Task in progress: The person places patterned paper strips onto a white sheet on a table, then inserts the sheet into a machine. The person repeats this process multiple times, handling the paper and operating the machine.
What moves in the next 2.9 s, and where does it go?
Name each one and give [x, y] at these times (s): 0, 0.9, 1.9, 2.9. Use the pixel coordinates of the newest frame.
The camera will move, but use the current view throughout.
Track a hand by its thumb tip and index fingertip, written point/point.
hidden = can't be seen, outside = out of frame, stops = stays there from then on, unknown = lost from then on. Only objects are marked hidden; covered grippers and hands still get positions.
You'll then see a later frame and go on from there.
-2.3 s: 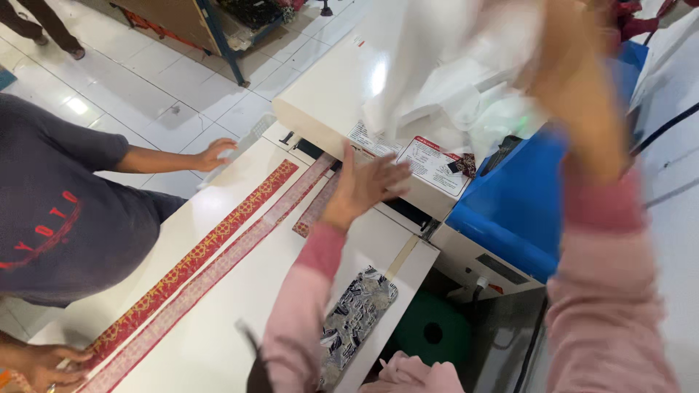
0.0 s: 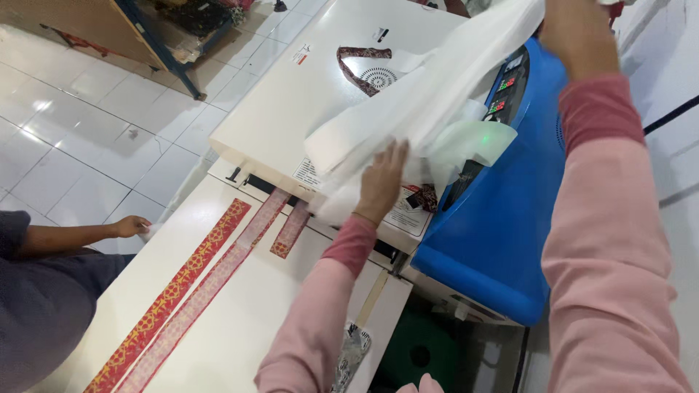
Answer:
translucent white strip: hidden [512, 74] [327, 347] [322, 342]
bundle of white strips: [421, 98] [395, 108] hidden hidden
left hand: [390, 173]/[400, 140] [391, 185]/[381, 157] outside outside/[253, 390]
right hand: [514, 45]/[552, 11] [463, 60]/[453, 58] [340, 322]/[347, 318] [338, 321]/[333, 311]

